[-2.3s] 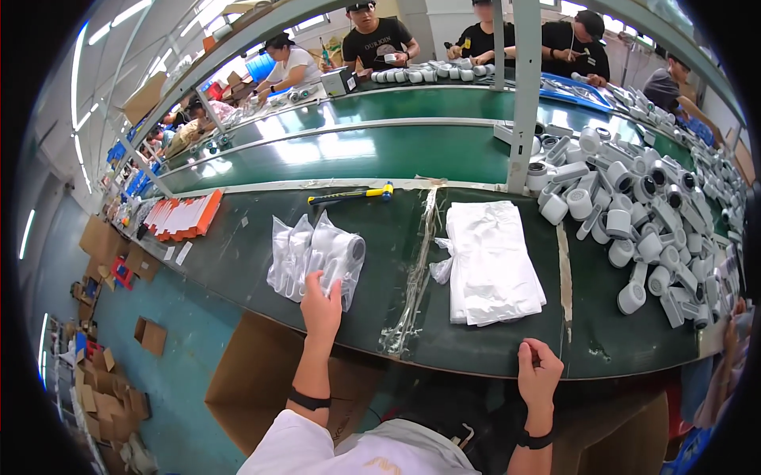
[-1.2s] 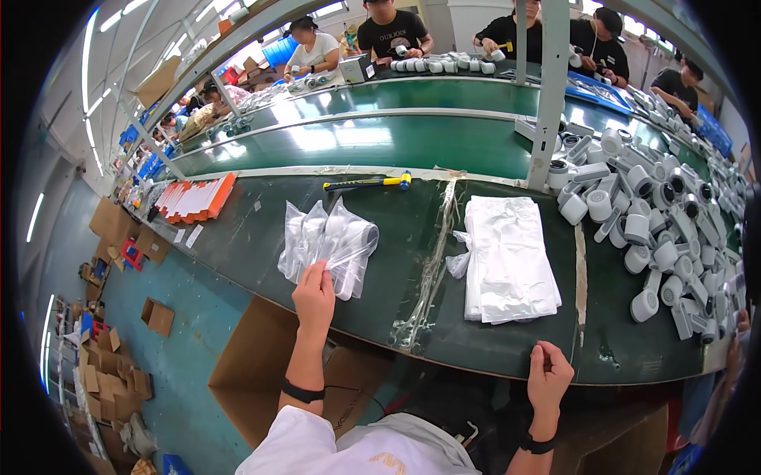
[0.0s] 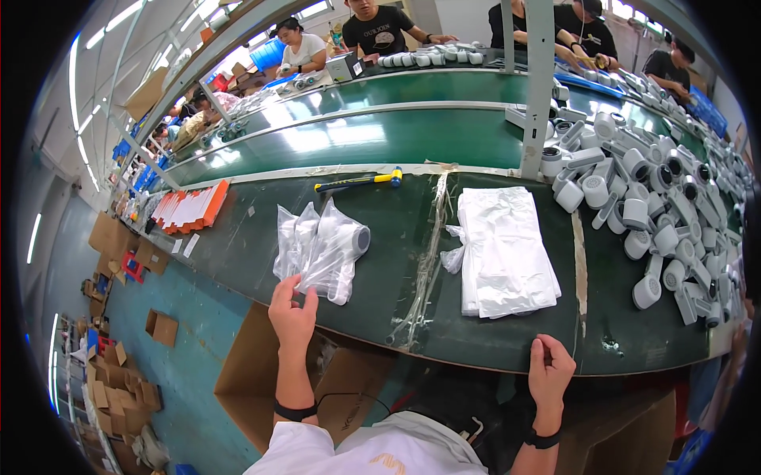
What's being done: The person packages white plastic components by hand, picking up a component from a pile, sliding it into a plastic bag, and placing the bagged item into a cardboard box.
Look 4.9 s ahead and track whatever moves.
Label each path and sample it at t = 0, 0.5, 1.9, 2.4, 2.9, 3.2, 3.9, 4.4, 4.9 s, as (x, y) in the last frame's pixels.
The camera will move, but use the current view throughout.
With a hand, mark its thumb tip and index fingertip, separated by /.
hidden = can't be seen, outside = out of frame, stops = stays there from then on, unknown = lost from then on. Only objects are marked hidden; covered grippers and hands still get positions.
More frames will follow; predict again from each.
white handheld fan component: (648, 287) (648, 287) (648, 287) (652, 329) (519, 393) (527, 356) (568, 345) (563, 346) (560, 347)
left hand: (310, 290)/(300, 277) (345, 282)/(331, 257) (410, 311)/(409, 294) (411, 312)/(408, 293) (501, 390)/(518, 370) (514, 386)/(524, 360) (496, 290)/(495, 284) (501, 299)/(500, 289) (501, 288)/(499, 284)
right hand: (539, 341)/(541, 336) (538, 341)/(540, 337) (639, 297)/(669, 286) (650, 335)/(666, 321) (521, 414)/(549, 360) (499, 394)/(526, 352) (551, 367)/(559, 353) (546, 371)/(555, 354) (543, 371)/(552, 356)

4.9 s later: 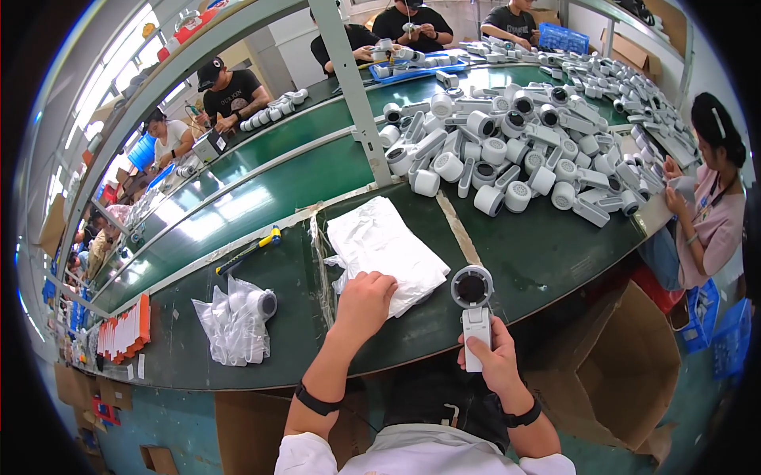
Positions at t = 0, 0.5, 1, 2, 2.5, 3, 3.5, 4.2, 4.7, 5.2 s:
white handheld fan component: (474, 311) (467, 311) (471, 311) (452, 323) (432, 337) (435, 339) (436, 329) (464, 267) (479, 280) (453, 337)
translucent plastic bag: hidden hidden hidden (392, 270) (393, 272) (395, 274) (400, 275) (408, 283) (417, 291) (422, 288)
left hand: (395, 289)/(391, 287) (406, 301)/(399, 288) (402, 292)/(397, 290) (400, 287)/(396, 277) (398, 285)/(397, 278) (398, 298)/(399, 286) (403, 306)/(406, 297) (429, 317)/(430, 312) (411, 298)/(414, 293) (424, 304)/(430, 296)
right hand: (469, 338)/(472, 321) (463, 343)/(466, 321) (467, 341)/(469, 321) (457, 353)/(459, 329) (452, 360)/(458, 316) (457, 363)/(457, 315) (456, 355)/(457, 309) (440, 303)/(453, 289) (464, 314)/(473, 299) (473, 358)/(477, 299)

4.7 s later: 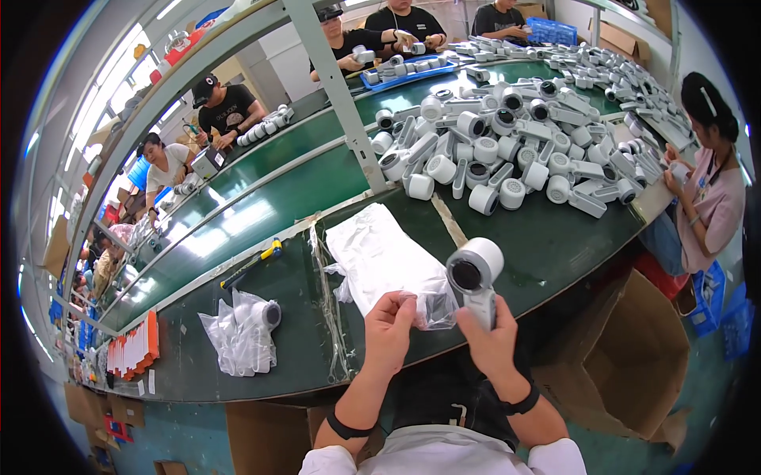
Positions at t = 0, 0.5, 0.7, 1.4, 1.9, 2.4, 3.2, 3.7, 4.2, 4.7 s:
white handheld fan component: (476, 279) (453, 337) (448, 326) (454, 286) (421, 296) (300, 317) (284, 324) stops
translucent plastic bag: (415, 293) (419, 291) (421, 299) (449, 284) (420, 295) (300, 315) (285, 325) stops
left hand: (410, 301)/(413, 296) (422, 306)/(428, 298) (415, 311)/(421, 304) (459, 351)/(472, 342) (437, 325)/(434, 302) (313, 344)/(300, 338) (286, 359)/(246, 342) (279, 352)/(248, 347) (276, 351)/(235, 335) (285, 351)/(250, 330)
right hand: (463, 314)/(472, 298) (474, 357)/(476, 299) (465, 346)/(458, 310) (456, 315)/(481, 281) (436, 325)/(447, 297) (432, 350)/(431, 343) (439, 334)/(440, 329) stops

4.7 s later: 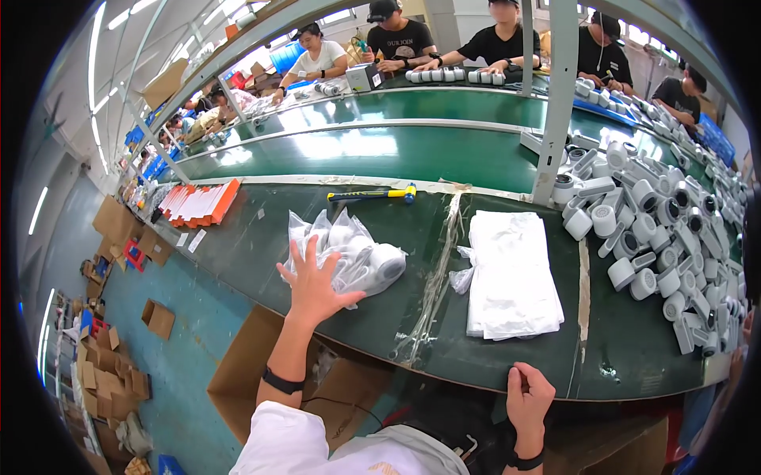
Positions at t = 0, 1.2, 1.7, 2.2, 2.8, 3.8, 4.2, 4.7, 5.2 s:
left hand: (358, 296)/(334, 257) (343, 302)/(324, 261) (349, 302)/(332, 260) (349, 301)/(333, 264) (351, 297)/(331, 263) (355, 290)/(336, 264) (353, 290)/(334, 263) stops

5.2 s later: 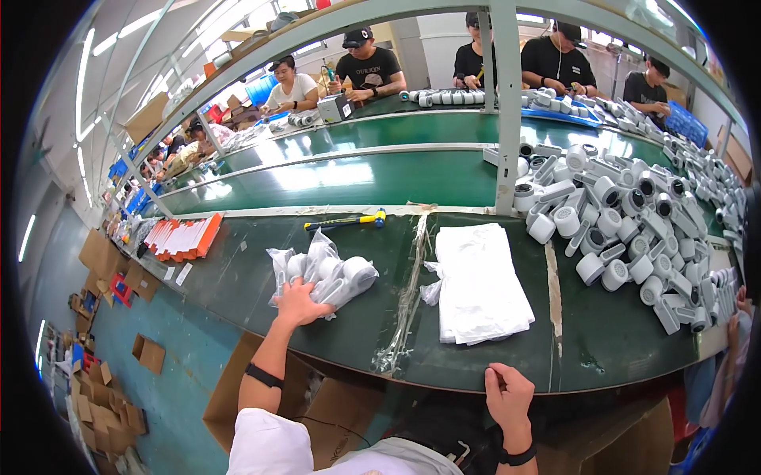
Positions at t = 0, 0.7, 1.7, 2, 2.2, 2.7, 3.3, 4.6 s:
bunch of bagged white components: (321, 274) (324, 274) (310, 278) (310, 286) (308, 286) (308, 287) (309, 285) (220, 337)
white handheld fan component: (350, 280) (354, 278) (341, 280) (341, 288) (341, 289) (337, 291) (340, 290) (241, 330)
translucent plastic bag: (351, 281) (355, 279) (343, 280) (343, 289) (343, 290) (338, 292) (340, 291) (243, 332)
left hand: (331, 312)/(314, 289) (335, 310)/(318, 289) (324, 314)/(304, 297) (321, 322)/(303, 303) (321, 322)/(304, 303) (314, 325)/(302, 299) (319, 323)/(303, 296) (250, 366)/(224, 356)
right hand: (491, 370)/(494, 365) (494, 369)/(497, 365) (503, 368)/(504, 365) (504, 368)/(505, 365) (503, 369)/(505, 365) (496, 371)/(499, 367) (494, 370)/(497, 366) (509, 367)/(510, 363)

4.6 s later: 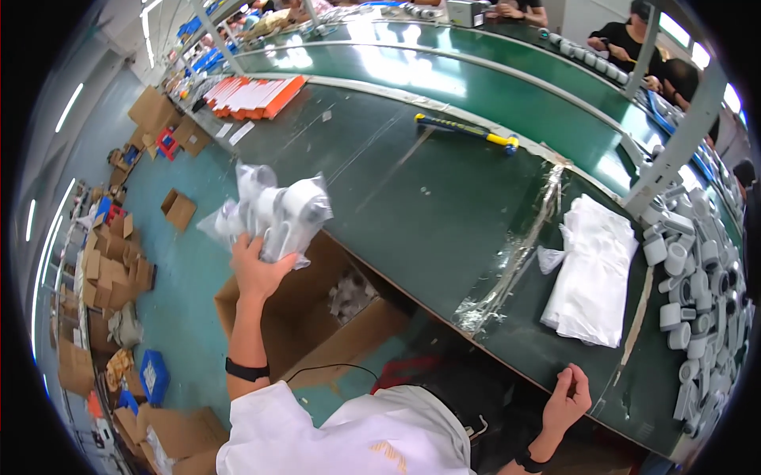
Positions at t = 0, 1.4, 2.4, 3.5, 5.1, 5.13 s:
white handheld fan component: hidden hidden (710, 346) (633, 364) (575, 381) (574, 379)
left hand: (295, 260)/(267, 239) (331, 259)/(329, 262) (436, 246)/(436, 241) (567, 330)/(579, 315) (595, 307)/(595, 301) (595, 307)/(595, 302)
right hand: (568, 370)/(569, 366) (566, 369)/(567, 371) (699, 351)/(706, 332) (620, 372)/(623, 366) (569, 402)/(568, 382) (567, 402)/(568, 379)

